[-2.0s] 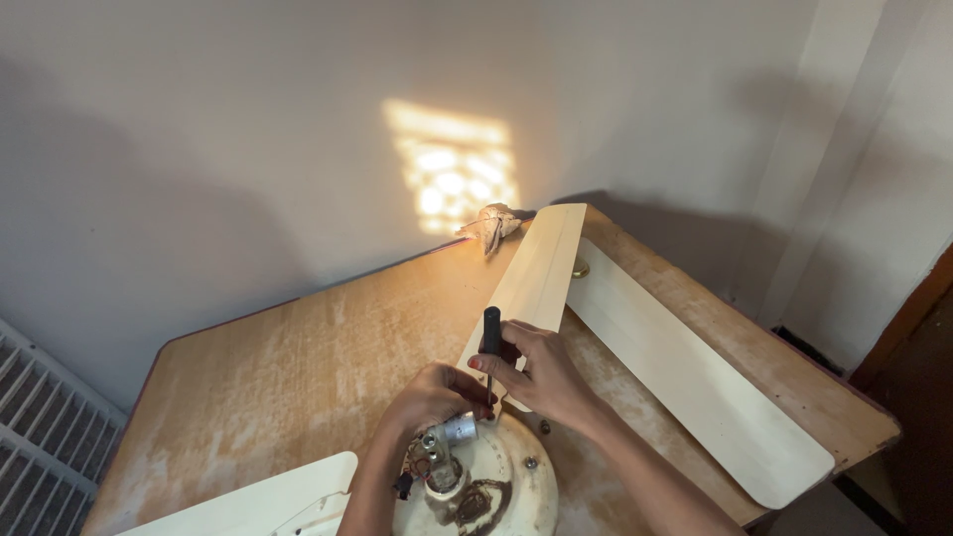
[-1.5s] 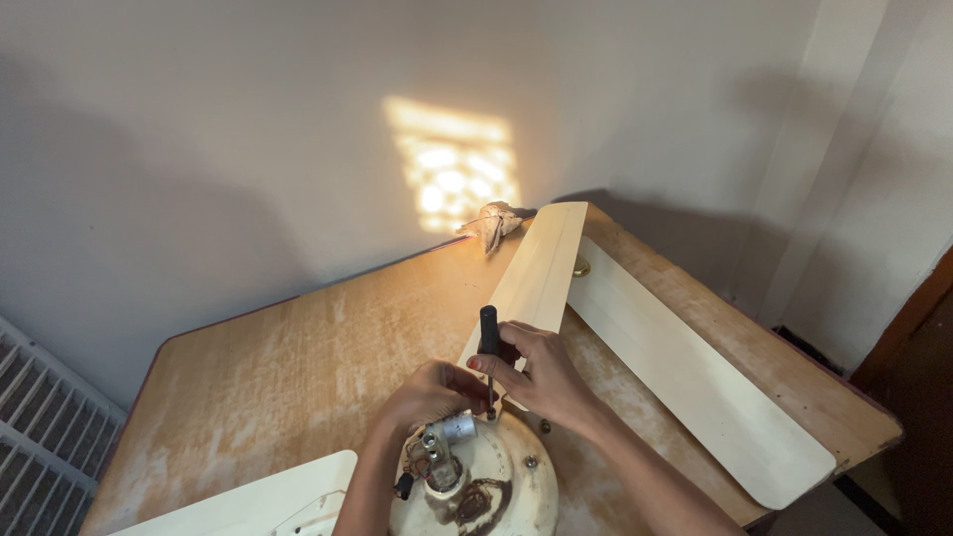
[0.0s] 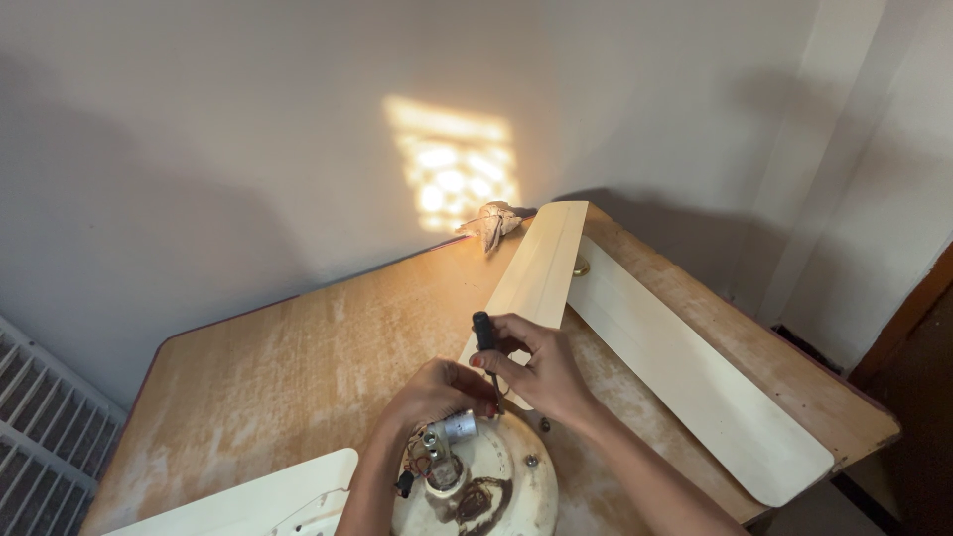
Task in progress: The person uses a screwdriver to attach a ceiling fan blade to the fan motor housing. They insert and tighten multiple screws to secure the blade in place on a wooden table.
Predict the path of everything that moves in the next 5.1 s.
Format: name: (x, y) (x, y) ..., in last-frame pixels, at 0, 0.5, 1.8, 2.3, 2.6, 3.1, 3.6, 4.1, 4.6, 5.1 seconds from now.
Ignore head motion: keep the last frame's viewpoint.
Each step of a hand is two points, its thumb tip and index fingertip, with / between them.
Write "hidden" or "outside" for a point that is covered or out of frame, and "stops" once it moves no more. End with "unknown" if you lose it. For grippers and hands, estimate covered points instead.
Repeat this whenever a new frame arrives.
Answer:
black-handled screwdriver: (488, 348) (507, 377) (533, 334) (529, 337) (501, 383) (498, 403) (504, 407) (504, 397) (552, 318) (507, 345)
small metal screw: hidden hidden (490, 354) (489, 366) hidden hidden hidden hidden (493, 418) (497, 421)
left hand: (486, 411)/(493, 400) (478, 410)/(490, 400) (482, 355)/(486, 344) (477, 365)/(485, 356) (473, 358)/(479, 359) (475, 406)/(477, 399) (474, 416)/(486, 407) stops
right hand: (479, 359)/(477, 330) (495, 429)/(503, 396) (497, 351)/(502, 336) (494, 375)/(506, 351) (496, 408)/(498, 385) (505, 413)/(494, 402) (506, 423)/(500, 412) (508, 412)/(502, 400) (529, 340)/(531, 307) (491, 363)/(488, 341)

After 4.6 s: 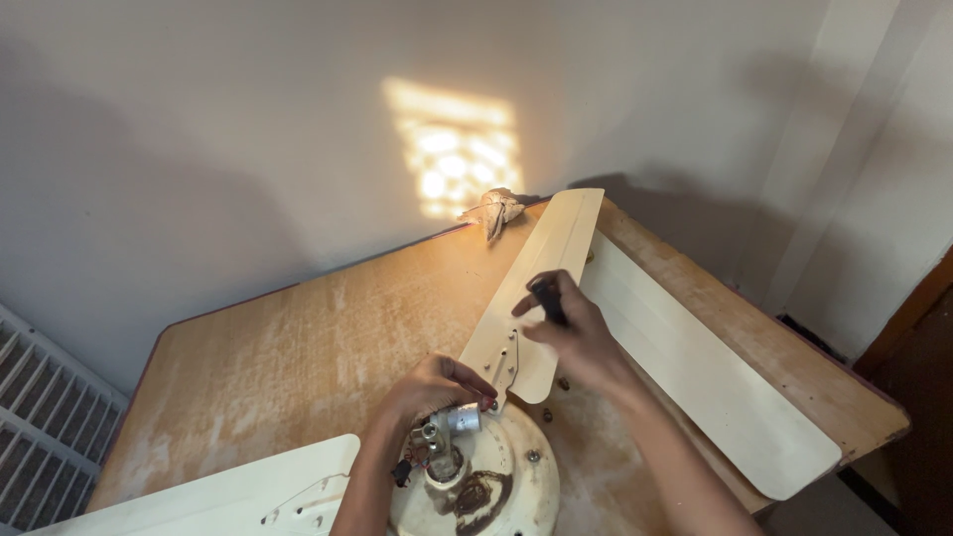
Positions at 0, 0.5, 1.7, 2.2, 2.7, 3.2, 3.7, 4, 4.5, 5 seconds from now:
black-handled screwdriver: (554, 308) (508, 336) (508, 338) (508, 339) (504, 343) (502, 344) (480, 352) (519, 338) (506, 389) (511, 379)
right hand: (530, 330)/(532, 297) (491, 353)/(488, 331) (494, 353)/(493, 331) (494, 353)/(491, 332) (490, 357)/(488, 338) (488, 358)/(485, 332) (473, 383)/(466, 348) (501, 359)/(502, 349) (509, 418)/(504, 404) (528, 399)/(514, 397)

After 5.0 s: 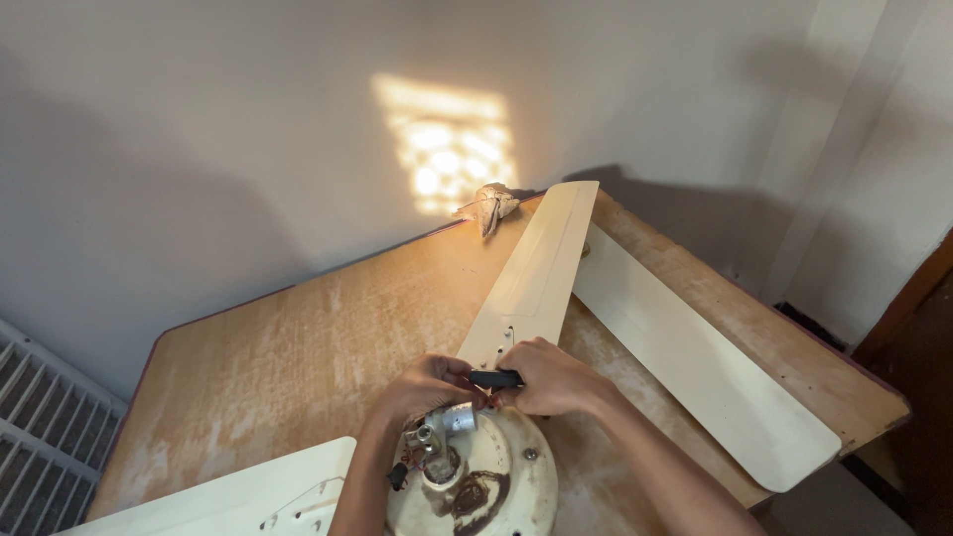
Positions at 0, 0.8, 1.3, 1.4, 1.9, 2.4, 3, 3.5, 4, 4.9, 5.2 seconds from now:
black-handled screwdriver: (505, 380) (496, 378) (499, 367) (500, 367) (508, 326) (493, 338) (490, 336) stops
left hand: (475, 396)/(483, 383) (474, 402)/(485, 390) (472, 406)/(484, 395) (470, 406)/(484, 396) (474, 405)/(485, 396) (474, 404)/(484, 394) (476, 408)/(484, 396) (472, 404)/(486, 394) (479, 410)/(484, 397) (488, 409)/(491, 394) (487, 412)/(490, 396)
right hand: (522, 399)/(508, 398) (511, 395)/(507, 397) (493, 399)/(499, 386) (489, 403)/(503, 387) (504, 342)/(497, 335) (488, 343)/(486, 326) (482, 343)/(486, 328) (476, 350)/(480, 322) (469, 356)/(486, 329) (471, 358)/(478, 332) (470, 352)/(481, 335)

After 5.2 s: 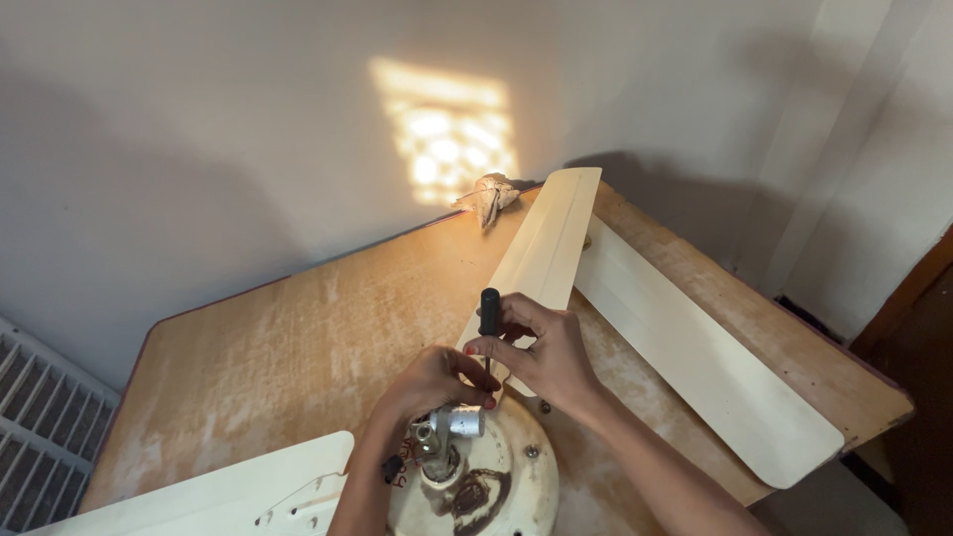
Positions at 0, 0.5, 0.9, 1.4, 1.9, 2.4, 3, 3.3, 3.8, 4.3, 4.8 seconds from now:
right hand: (473, 345)/(483, 328) (472, 347)/(477, 318) (480, 341)/(472, 314) (470, 350)/(475, 333) (475, 344)/(481, 321) (477, 341)/(484, 324) (476, 340)/(482, 319) (490, 350)/(475, 327) (487, 340)/(492, 325) (470, 347)/(492, 325) (485, 345)/(469, 303)

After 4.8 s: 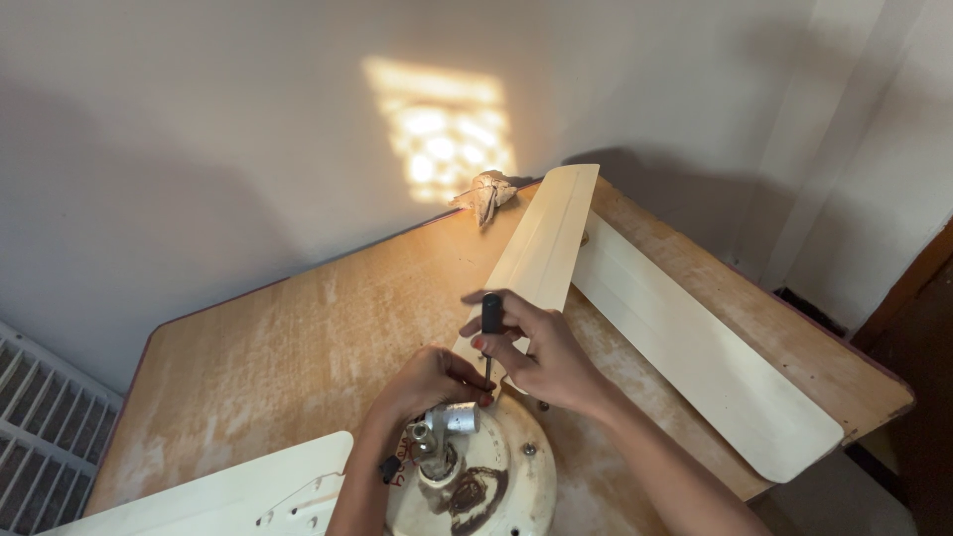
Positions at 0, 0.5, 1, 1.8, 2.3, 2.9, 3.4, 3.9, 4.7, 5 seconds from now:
right hand: (479, 345)/(463, 303) (460, 354)/(481, 336) (479, 331)/(472, 309) (475, 332)/(484, 303) (475, 332)/(484, 303) (470, 340)/(488, 308) (469, 338)/(491, 306) (481, 325)/(479, 291) (488, 342)/(467, 294) (470, 349)/(465, 318)

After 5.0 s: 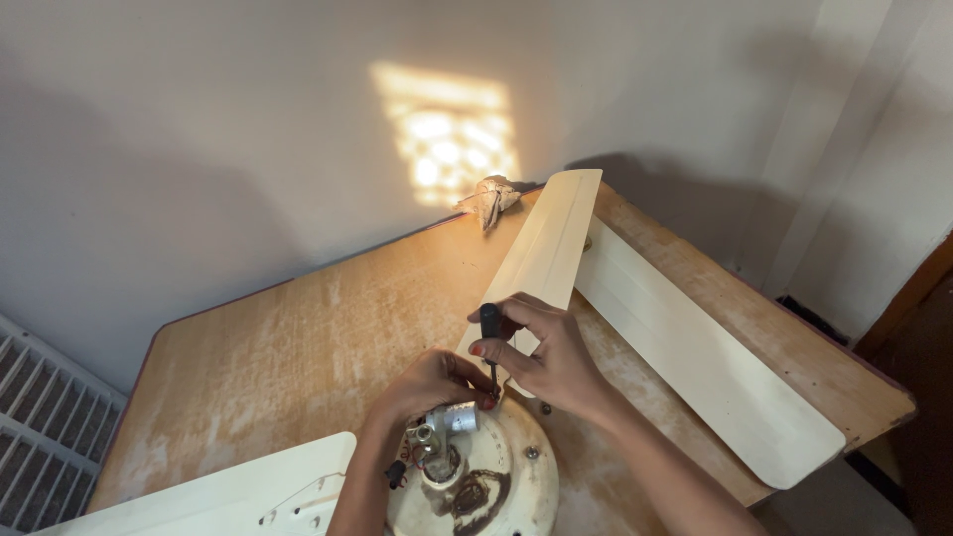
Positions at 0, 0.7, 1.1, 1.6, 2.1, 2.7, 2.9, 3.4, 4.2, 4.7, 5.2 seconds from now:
black-handled screwdriver: (491, 342) (497, 336) (498, 336) (495, 334) (499, 329) (512, 382) (510, 385) (508, 377) (535, 324) (535, 340) (532, 359)
small metal screw: (494, 399) (494, 399) (494, 398) (491, 401) (489, 399) hidden hidden hidden (482, 322) stops
left hand: (483, 406)/(490, 395) (486, 401)/(491, 392) (483, 406)/(490, 395) (479, 400)/(485, 392) (481, 406)/(488, 393) (481, 398)/(487, 392) (481, 398)/(487, 391) (475, 388)/(484, 374) (466, 317)/(479, 313) (467, 314)/(481, 313) (480, 319)/(493, 321)
right hand: (476, 351)/(472, 320) (479, 337)/(480, 315) (496, 331)/(488, 305) (480, 337)/(496, 310) (486, 332)/(502, 308) (494, 408)/(515, 391) (495, 406)/(511, 397) (504, 390)/(504, 381) (497, 325)/(494, 326) (502, 321)/(502, 314) (493, 333)/(497, 322)

